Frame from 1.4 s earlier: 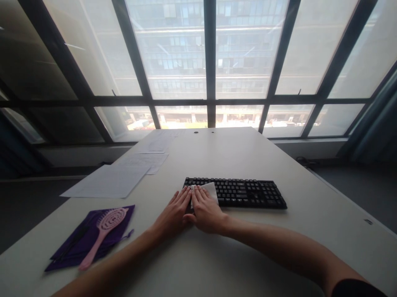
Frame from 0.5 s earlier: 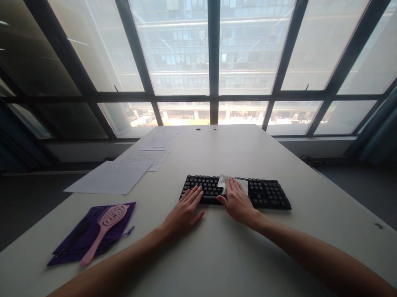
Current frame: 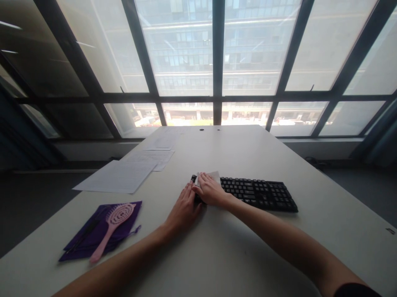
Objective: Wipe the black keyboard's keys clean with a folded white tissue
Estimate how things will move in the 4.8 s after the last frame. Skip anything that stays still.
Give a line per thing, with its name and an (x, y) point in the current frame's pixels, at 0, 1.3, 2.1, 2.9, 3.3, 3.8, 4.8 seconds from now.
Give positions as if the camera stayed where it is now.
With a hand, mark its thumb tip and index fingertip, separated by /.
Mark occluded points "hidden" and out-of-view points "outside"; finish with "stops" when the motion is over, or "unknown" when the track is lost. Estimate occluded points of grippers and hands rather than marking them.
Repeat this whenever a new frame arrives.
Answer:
folded white tissue: (209, 180) (256, 177) (272, 189) (267, 185) (272, 190) (272, 190) (270, 187)
left hand: (200, 203)/(198, 185) (253, 200)/(254, 178) (262, 204)/(262, 184) (261, 201)/(260, 185) (258, 202)/(262, 188) (257, 202)/(261, 187) (266, 208)/(271, 197)
right hand: (191, 187)/(197, 175) (251, 183)/(252, 172) (253, 199)/(254, 184) (253, 195)/(254, 182) (254, 201)/(255, 186) (254, 203)/(256, 186) (259, 195)/(257, 185)

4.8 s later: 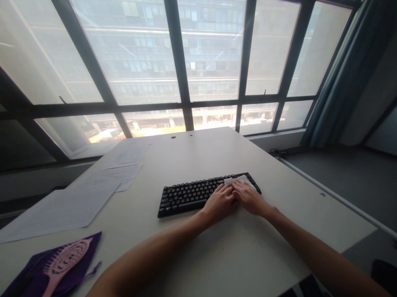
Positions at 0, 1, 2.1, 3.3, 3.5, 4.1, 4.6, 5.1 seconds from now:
left hand: (238, 202)/(241, 192) (238, 203)/(242, 193) (237, 198)/(236, 200) (236, 203)/(241, 195) (236, 205)/(241, 195) (235, 205)/(242, 193) (236, 204)/(241, 195) (236, 199)/(238, 199)
right hand: (232, 192)/(229, 183) (232, 194)/(229, 184) (239, 192)/(231, 182) stops

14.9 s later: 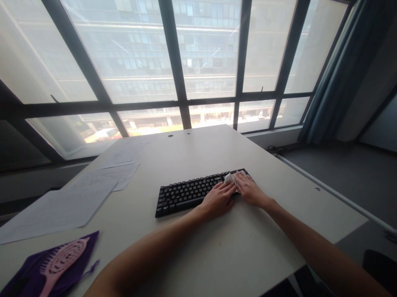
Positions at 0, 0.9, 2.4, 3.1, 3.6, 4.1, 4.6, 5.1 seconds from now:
left hand: (234, 202)/(240, 187) (231, 200)/(237, 185) (232, 199)/(237, 186) (230, 200)/(236, 185) (231, 198)/(236, 186) (230, 198)/(234, 183) (230, 198)/(234, 183) (236, 197)/(232, 179)

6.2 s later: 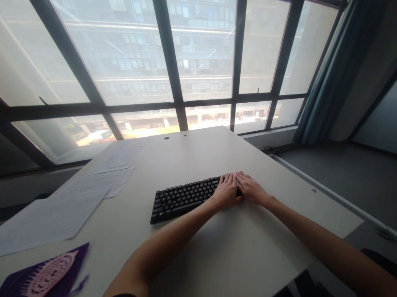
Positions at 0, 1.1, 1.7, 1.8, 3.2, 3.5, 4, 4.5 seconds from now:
folded white tissue: (234, 177) (239, 180) (242, 181) (242, 181) (243, 182) stops
left hand: (243, 196)/(238, 175) (248, 196)/(244, 179) (245, 192)/(246, 182) (244, 191)/(246, 183) (246, 192)/(249, 189) (246, 192)/(249, 188) (246, 192)/(249, 190) (246, 192)/(247, 193)
right hand: (238, 183)/(233, 175) (245, 186)/(239, 177) (246, 190)/(240, 181) (247, 189)/(240, 183) (249, 190)/(242, 188) (249, 190)/(241, 186) (249, 190)/(243, 190) (248, 189)/(245, 193)

